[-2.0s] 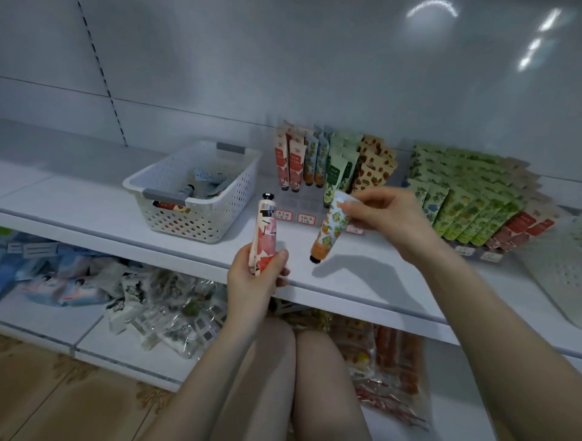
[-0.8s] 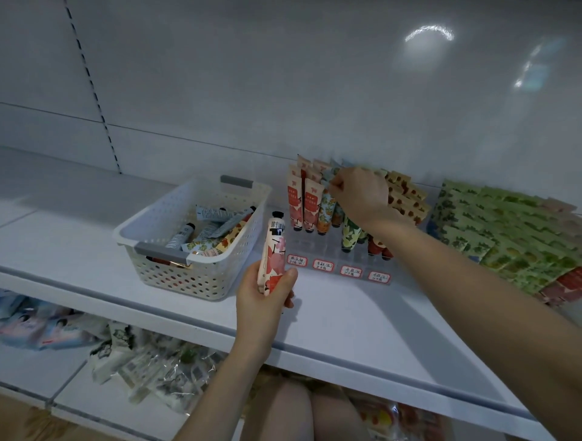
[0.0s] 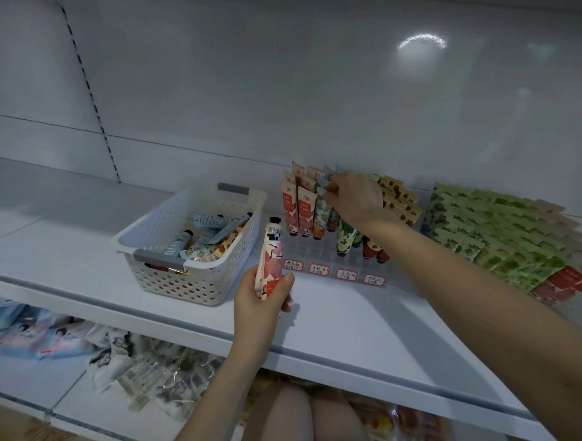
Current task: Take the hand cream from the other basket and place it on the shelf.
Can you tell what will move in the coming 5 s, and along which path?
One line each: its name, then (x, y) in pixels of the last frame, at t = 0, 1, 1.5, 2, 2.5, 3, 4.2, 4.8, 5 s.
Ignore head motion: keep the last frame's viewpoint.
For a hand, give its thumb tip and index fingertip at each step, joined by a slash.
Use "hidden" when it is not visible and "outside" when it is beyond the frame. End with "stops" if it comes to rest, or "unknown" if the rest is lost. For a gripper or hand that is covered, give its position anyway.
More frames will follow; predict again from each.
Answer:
pink and red hand cream tube: (261, 262) (264, 264) (263, 266) (264, 266) (263, 269) (262, 269) (260, 268) (320, 256) (325, 262)
pink and red hand cream tube: (272, 259) (275, 261) (275, 262) (276, 263) (274, 265) (274, 266) (272, 263) (276, 272) (254, 264)
left hand: (288, 273)/(280, 271) (291, 276)/(284, 274) (289, 277)/(282, 274) (290, 278)/(281, 275) (289, 279)/(281, 277) (289, 280)/(280, 277) (288, 281)/(279, 274) (299, 276)/(295, 263) (281, 264)/(281, 257)
right hand: (327, 187)/(331, 191) (334, 184)/(328, 189) (331, 183)/(331, 190) (329, 183)/(331, 193) (311, 190)/(314, 191) (312, 176)/(314, 178) (308, 164)/(312, 173) (336, 221)/(333, 231) (356, 245)/(350, 240)

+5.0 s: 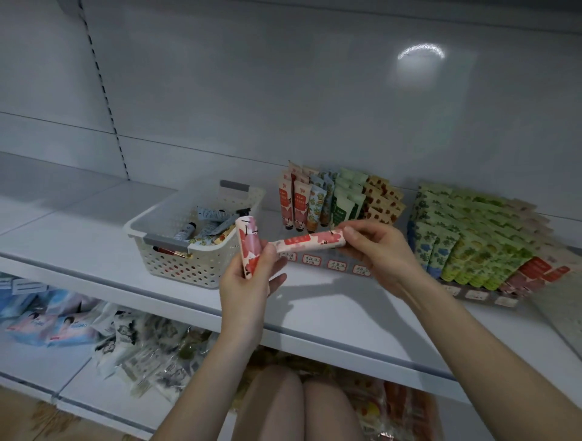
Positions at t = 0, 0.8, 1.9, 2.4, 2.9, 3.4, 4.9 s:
pink and red hand cream tube: (309, 242) (319, 229) (285, 217) (283, 209) stops
pink and red hand cream tube: (249, 246) (253, 240) (251, 253) (257, 251) (286, 258) (296, 261) (299, 213)
left hand: (273, 246)/(273, 241) (275, 248)/(270, 240) (265, 260)/(264, 257) (270, 257)/(271, 260) (291, 271)/(287, 254) (283, 241)/(288, 228) (286, 285)/(274, 291)
right hand: (341, 232)/(336, 228) (314, 223)/(319, 225) (286, 205)/(290, 214) (296, 196)/(297, 211) (297, 228)/(296, 235) (292, 271)/(288, 254) (295, 219)/(301, 228)

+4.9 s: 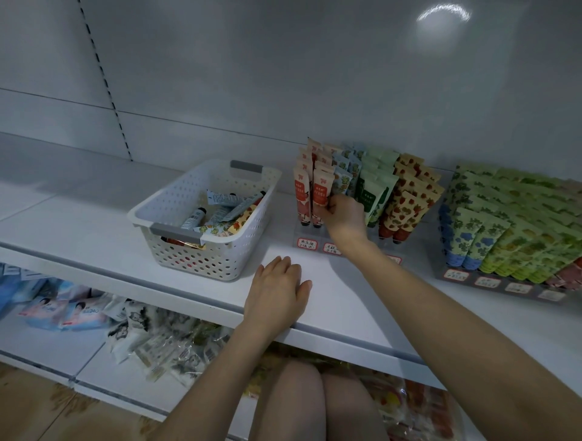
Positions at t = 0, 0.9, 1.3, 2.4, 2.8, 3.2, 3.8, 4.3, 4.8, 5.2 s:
light blue and orange hand cream tube: hidden hidden hidden hidden hidden (245, 124) (334, 140) (393, 172) (381, 176) (378, 145)
light blue and orange hand cream tube: hidden hidden hidden hidden hidden (223, 181) (256, 141) (320, 211) (296, 221) (292, 226)
light blue and orange hand cream tube: hidden hidden hidden hidden hidden (207, 176) (264, 214) (325, 265) (292, 270) (288, 272)
left hand: (307, 278)/(295, 284) (304, 280)/(291, 286) (307, 274)/(294, 276) (224, 234)/(202, 229) (232, 231)/(218, 229) (220, 190)/(211, 186) (269, 164)/(271, 169) (333, 228)/(331, 222) (306, 234)/(298, 230) (303, 236)/(295, 232)
right hand: (316, 204)/(322, 214) (316, 204)/(320, 215) (320, 206)/(324, 212) (245, 195)/(240, 197) (237, 199)/(235, 196) (240, 120)/(248, 122) (333, 139)/(325, 134) (395, 162)/(403, 151) (396, 146)/(396, 142) (401, 109)/(391, 122)

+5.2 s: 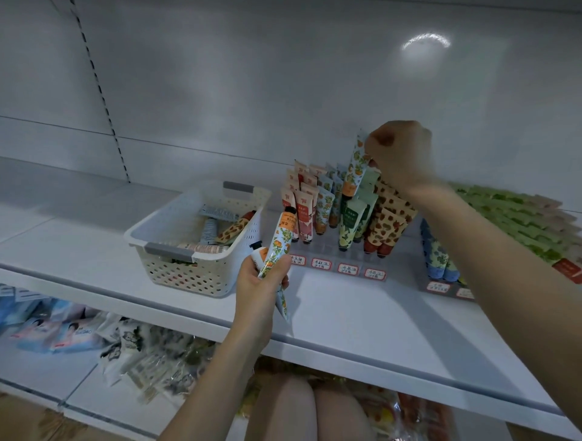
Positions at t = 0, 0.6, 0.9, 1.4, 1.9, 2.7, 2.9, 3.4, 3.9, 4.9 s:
light blue and orange hand cream tube: (356, 167) (338, 203) (336, 210) (336, 209) (336, 209) (335, 209) (335, 209) stops
light blue and orange hand cream tube: (278, 243) (280, 248) (280, 248) (284, 250) (285, 250) (285, 251) (285, 251) (284, 251) (284, 252) (310, 260)
left hand: (288, 252)/(281, 248) (289, 259)/(282, 255) (288, 259)/(280, 256) (293, 262)/(285, 259) (292, 261)/(285, 259) (292, 263)/(286, 260) (293, 263)/(285, 261) (292, 262)/(285, 260) (292, 262)/(285, 262) (293, 254)/(278, 252)
right hand: (374, 136)/(366, 147) (350, 174)/(352, 188) (344, 180)/(345, 192) (345, 179)/(347, 190) (346, 179)/(350, 191) (345, 179)/(352, 192) (344, 178)/(349, 191) (344, 181)/(349, 195) (342, 182)/(349, 191) (340, 265)/(335, 271)

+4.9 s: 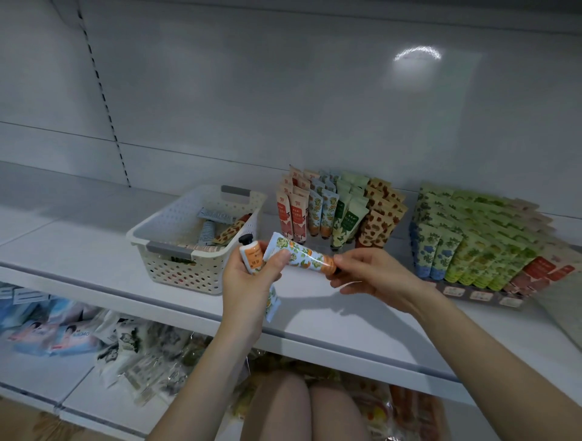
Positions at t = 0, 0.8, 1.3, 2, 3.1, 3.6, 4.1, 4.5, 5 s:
light blue and orange hand cream tube: (301, 256) (329, 218) (317, 208) (314, 220) stops
light blue and orange hand cream tube: (260, 277) (265, 274) (265, 286) (270, 292) (304, 242) (344, 233) (329, 220) stops
left hand: (286, 251)/(272, 249) (286, 253)/(279, 267) (262, 248)/(275, 263) (265, 252)/(278, 266) (279, 237)/(284, 232) (314, 277)/(306, 262) (303, 290)/(291, 296) stops
right hand: (330, 262)/(326, 267) (330, 213)/(338, 213) (318, 203)/(326, 206) (314, 217)/(319, 219) (334, 238)/(325, 258) (359, 223)/(362, 234) (340, 204)/(341, 215) stops

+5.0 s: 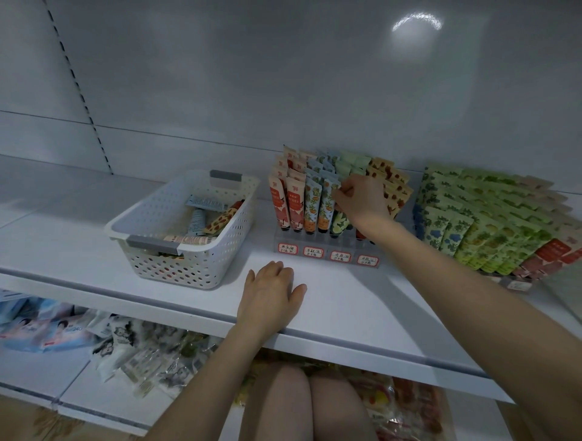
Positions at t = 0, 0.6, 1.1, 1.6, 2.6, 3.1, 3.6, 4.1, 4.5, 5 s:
tan hand cream tube with brown nut pattern: (223, 219) (223, 219) (223, 219) (223, 219) (218, 223) (202, 155) (295, 102) (412, 240) (415, 258) (434, 223)
pair of pink and green hand cream tubes: hidden hidden hidden hidden (204, 246) (202, 233) (188, 165) (319, 260) (344, 276) (313, 291)
left hand: (301, 280)/(288, 285) (301, 281)/(287, 287) (301, 280)/(288, 281) (305, 267)/(293, 267) (192, 256)/(191, 245) (191, 247)/(191, 233) (215, 164)/(209, 164) (356, 261)/(354, 259) (392, 287)/(372, 275) (342, 290)/(332, 293)
right hand: (339, 187)/(341, 195) (336, 192)/(338, 199) (337, 193)/(338, 201) (341, 178)/(344, 174) (228, 213)/(225, 212) (206, 159)/(209, 164) (289, 105)/(288, 99) (418, 244)/(398, 222) (433, 265)/(410, 259) (430, 228)/(440, 240)

